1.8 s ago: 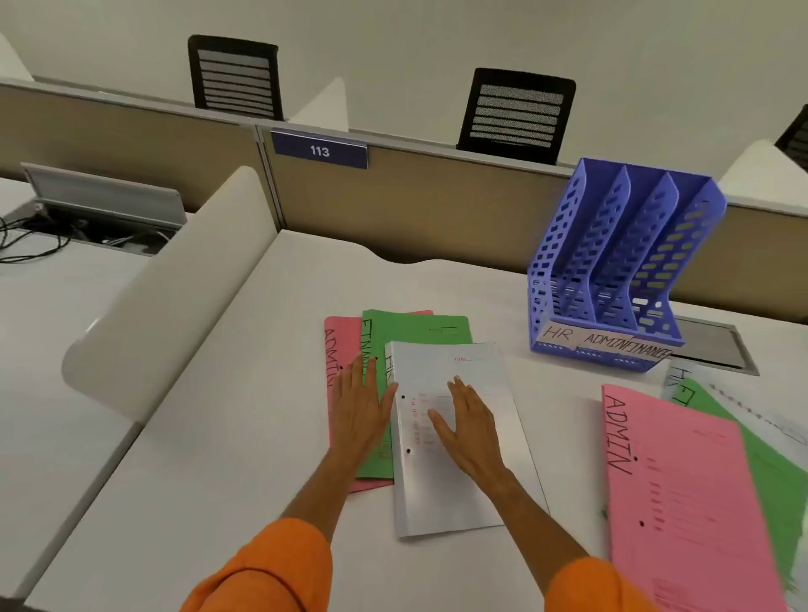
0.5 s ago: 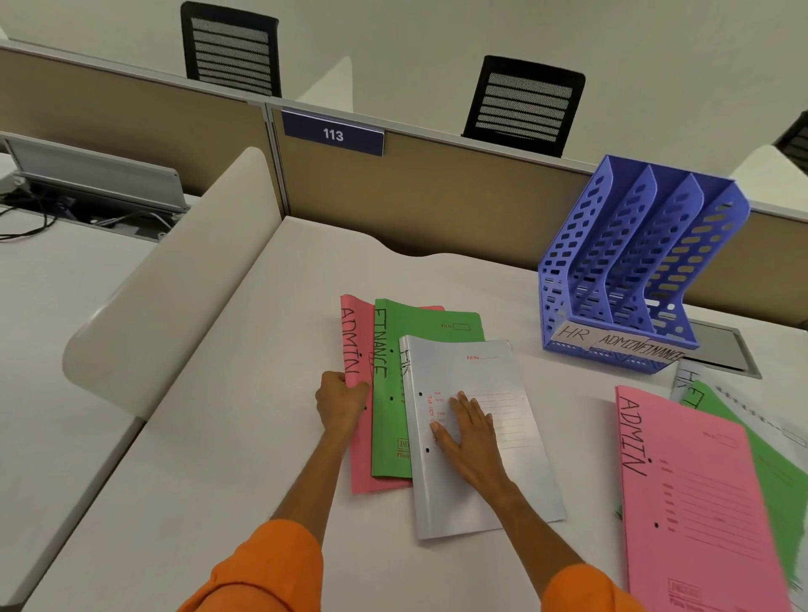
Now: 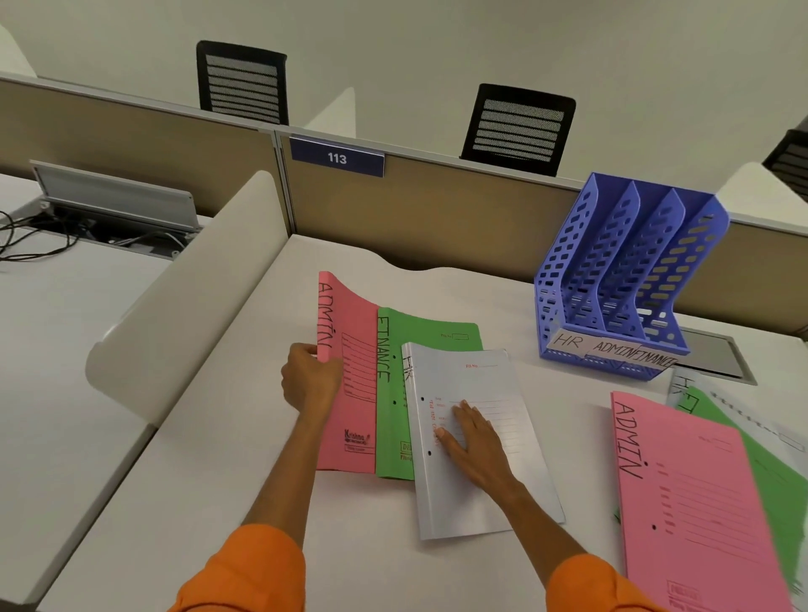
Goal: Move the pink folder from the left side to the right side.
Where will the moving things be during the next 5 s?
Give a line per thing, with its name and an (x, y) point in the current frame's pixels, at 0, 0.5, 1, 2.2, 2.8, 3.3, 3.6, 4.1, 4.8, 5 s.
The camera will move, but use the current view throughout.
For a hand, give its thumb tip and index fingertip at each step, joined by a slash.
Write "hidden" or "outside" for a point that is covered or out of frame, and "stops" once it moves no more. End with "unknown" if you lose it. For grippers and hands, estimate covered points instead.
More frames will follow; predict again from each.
pink ADMIN folder with black printed box: (356, 379) (371, 336) (510, 368) (770, 550) (744, 543) (752, 549) outside outside outside outside
pink ADMIN folder with red print: (698, 509) (698, 509) (698, 509) (698, 509) (699, 525) (699, 539) (759, 564) outside stops
left hand: (336, 358)/(316, 354) (351, 301)/(334, 291) (462, 328)/(429, 312) (683, 513)/(661, 496) (668, 510)/(632, 492) (680, 518)/(646, 494) (742, 553)/(698, 521) outside/(769, 582) (803, 579)/(762, 544) (783, 564)/(740, 524)
right hand: (441, 429)/(456, 405) (452, 406)/(463, 387) (541, 383)/(533, 382) (807, 565)/(805, 557) (778, 546)/(800, 549) (768, 549)/(769, 547) outside outside outside outside

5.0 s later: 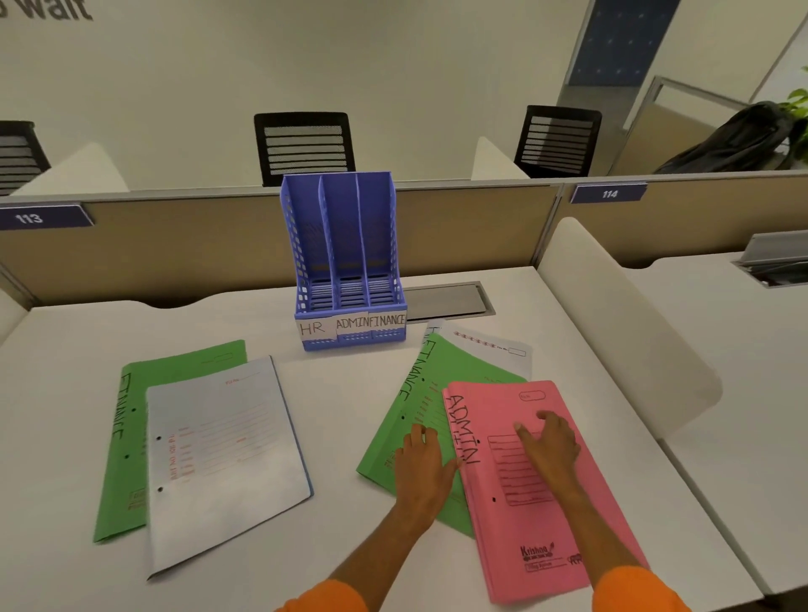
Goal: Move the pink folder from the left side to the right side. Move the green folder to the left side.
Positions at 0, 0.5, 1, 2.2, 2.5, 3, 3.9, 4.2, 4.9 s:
green FINANCE folder: (427, 419) (427, 419) (427, 419) (432, 428) (428, 431) (369, 424) (252, 427) (196, 433) (82, 430)
left hand: (463, 457)/(438, 436) (413, 446)/(389, 422) (398, 446)/(375, 424) (403, 441)/(389, 435) (394, 442)/(381, 433) (320, 439)/(308, 428) (194, 472)/(190, 455) (143, 483)/(139, 466) (49, 499)/(46, 487)
right hand: (516, 427)/(539, 419) (453, 414)/(472, 399) (434, 417)/(452, 400) (446, 444)/(461, 404) (459, 444)/(464, 405) (421, 428)/(442, 397) (310, 407)/(314, 399) (265, 399)/(269, 401) (252, 466)/(296, 438)

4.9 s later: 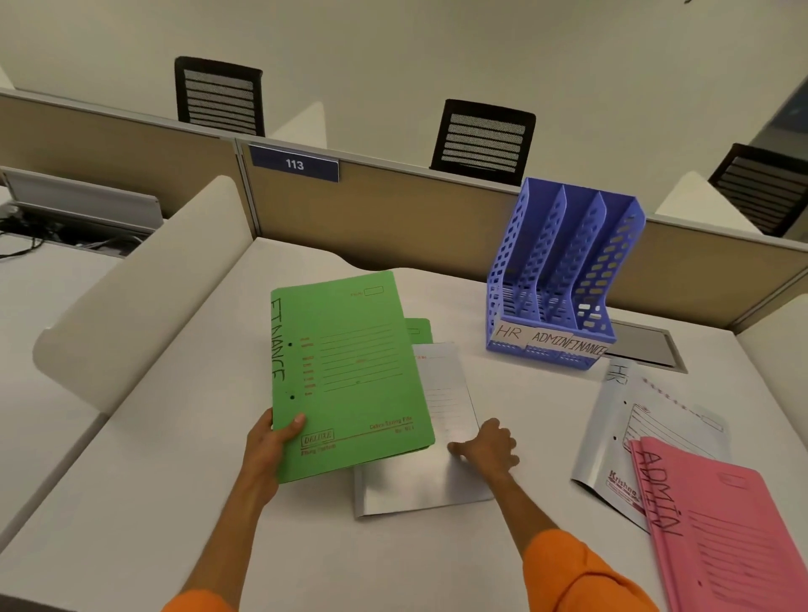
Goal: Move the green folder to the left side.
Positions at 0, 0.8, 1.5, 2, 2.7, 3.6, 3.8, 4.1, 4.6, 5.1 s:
green FINANCE folder: (347, 372) (374, 378) (425, 383) (421, 387) (400, 387) (393, 392) (384, 399) (360, 421) (335, 445) (329, 452)
green FINANCE folder: (417, 332) (417, 332) (417, 332) (417, 332) (417, 332) (313, 337) (304, 340) (275, 372) (234, 417) (229, 436)
pale white HR folder with faint red print: (427, 435) (458, 433) (530, 466) (531, 458) stops
left hand: (306, 420)/(300, 408) (335, 421)/(329, 408) (383, 422)/(377, 405) (375, 420)/(367, 402) (360, 403)/(339, 398) (352, 405)/(333, 404) (337, 409)/(322, 407) (308, 429)/(292, 425) (278, 456)/(256, 453) (272, 466)/(244, 460)
right hand: (448, 448)/(486, 436) (507, 436)/(511, 435) (587, 488)/(596, 490) (483, 398)/(479, 401) (434, 397)/(444, 391) (430, 406)/(444, 393) (419, 420)/(429, 408) (394, 446)/(403, 436) (375, 471)/(379, 461) (372, 483)/(377, 473)

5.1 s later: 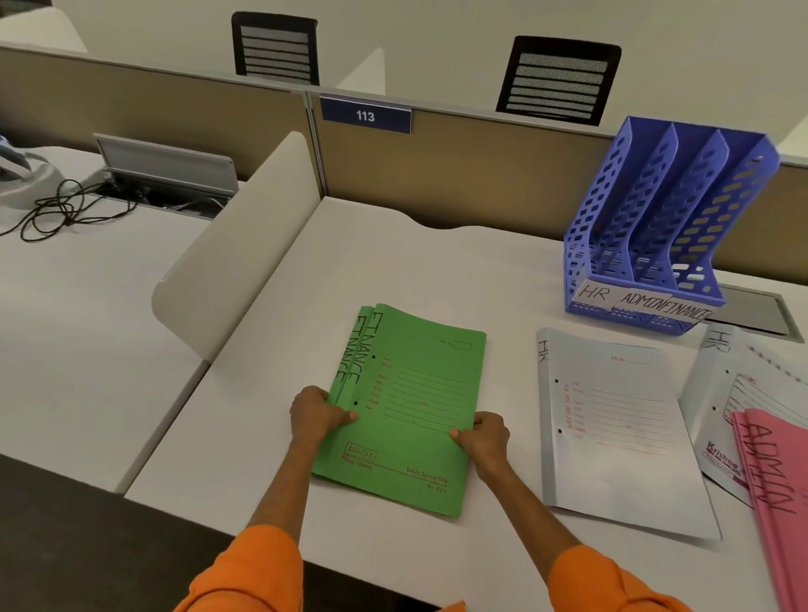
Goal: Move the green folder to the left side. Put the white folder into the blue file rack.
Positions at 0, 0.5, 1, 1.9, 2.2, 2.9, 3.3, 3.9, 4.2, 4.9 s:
green FINANCE folder: (407, 406) (408, 404) (413, 405) (405, 385) stops
green FINANCE folder: (342, 381) (344, 378) (355, 362) (368, 380) stops
white HR folder with Krishna logo: (747, 406) (747, 406) (747, 406) (747, 406) (747, 406) (756, 417) (746, 420) (782, 418) (794, 405) (773, 412)
left hand: (359, 415)/(334, 408) (361, 412)/(329, 395) (377, 396)/(346, 370) (594, 426)/(574, 389) (667, 448)/(646, 408) (737, 410)/(706, 389) (743, 406)/(701, 383) (790, 400)/(749, 374) outside/(774, 366) (755, 402)/(708, 378)
right hand: (455, 436)/(460, 427) (455, 432)/(469, 417) (468, 425)/(480, 417) (680, 455)/(695, 445) (737, 493)/(737, 471) (758, 512)/outside (762, 512)/outside (772, 541)/(805, 511) (791, 535)/outside (790, 538)/(800, 516)

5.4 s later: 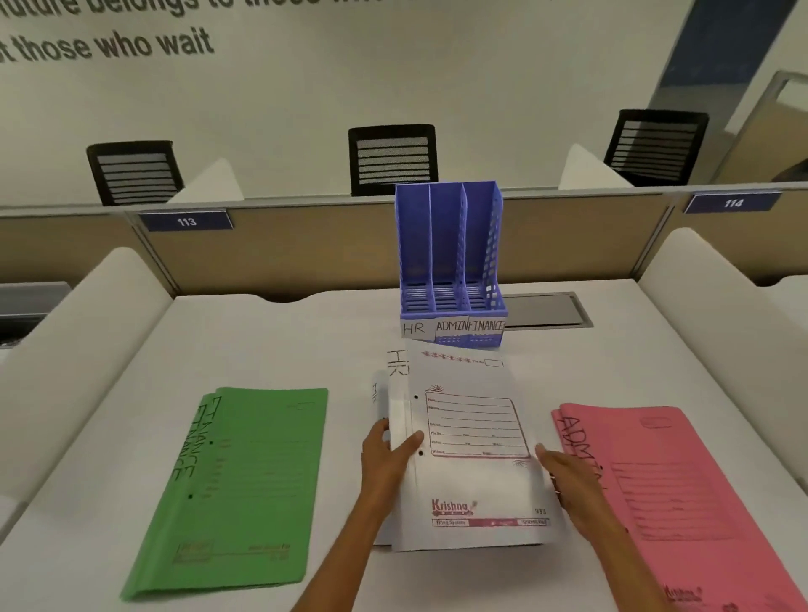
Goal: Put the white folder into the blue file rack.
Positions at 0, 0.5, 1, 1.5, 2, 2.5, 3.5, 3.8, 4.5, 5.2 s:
white HR folder with Krishna logo: (467, 445) (450, 452) (449, 453) (447, 454) (450, 457) (445, 433) (403, 316) (382, 298) (376, 256) (387, 193)
left hand: (422, 437)/(400, 421) (411, 451)/(387, 442) (407, 452)/(379, 444) (394, 451)/(373, 442) (411, 444)/(386, 445) (417, 413)/(391, 403) (400, 329)/(355, 330) (383, 312)/(350, 310) (373, 253)/(351, 244) (398, 209)/(375, 204)
right hand: (538, 449)/(528, 458) (502, 466)/(508, 463) (497, 467)/(515, 463) (455, 460)/(478, 439) (438, 468)/(461, 445) (468, 432)/(493, 419) (476, 363)/(468, 358) (445, 347)/(438, 342) (428, 301)/(431, 306) (423, 345)/(439, 316)

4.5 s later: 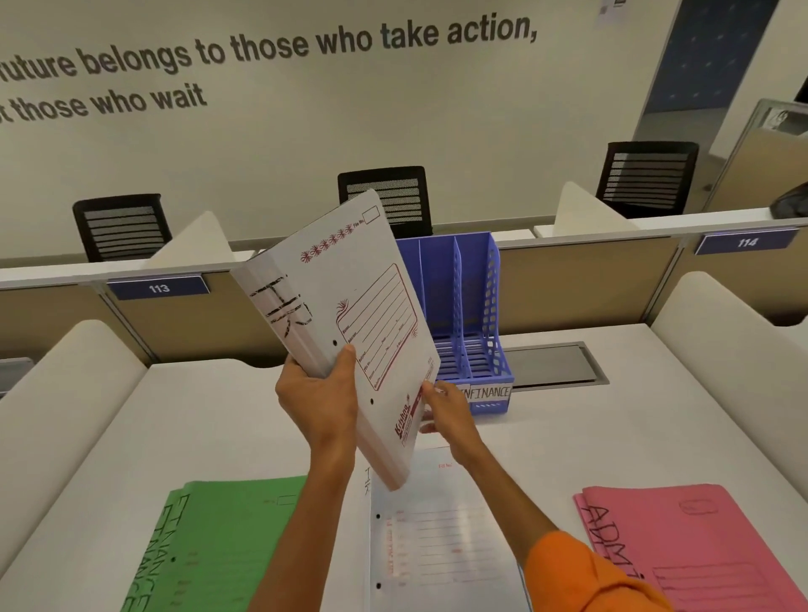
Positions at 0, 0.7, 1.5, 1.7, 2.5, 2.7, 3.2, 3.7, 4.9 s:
pale white HR folder with faint red print: (442, 543) (442, 543) (442, 543) (442, 543) (442, 543) (442, 543) (442, 543) (447, 551) (489, 402)
white HR folder with Krishna logo: (360, 334) (371, 260) (388, 295) (390, 305) (395, 312) stops
left hand: (352, 345)/(325, 335) (382, 281)/(356, 276) (400, 321)/(375, 313) (403, 332)/(378, 324) (414, 386)/(378, 367) (403, 433)/(378, 406) (368, 558)/(353, 526) (389, 563)/(369, 568) (456, 508)/(465, 514)
right hand: (422, 382)/(426, 383) (420, 422)/(437, 384) (422, 419)/(437, 378) (422, 418)/(437, 378) (429, 419)/(450, 378) (434, 441)/(456, 398) (454, 555)/(475, 507) (451, 600)/(484, 545) (428, 477)/(462, 455)

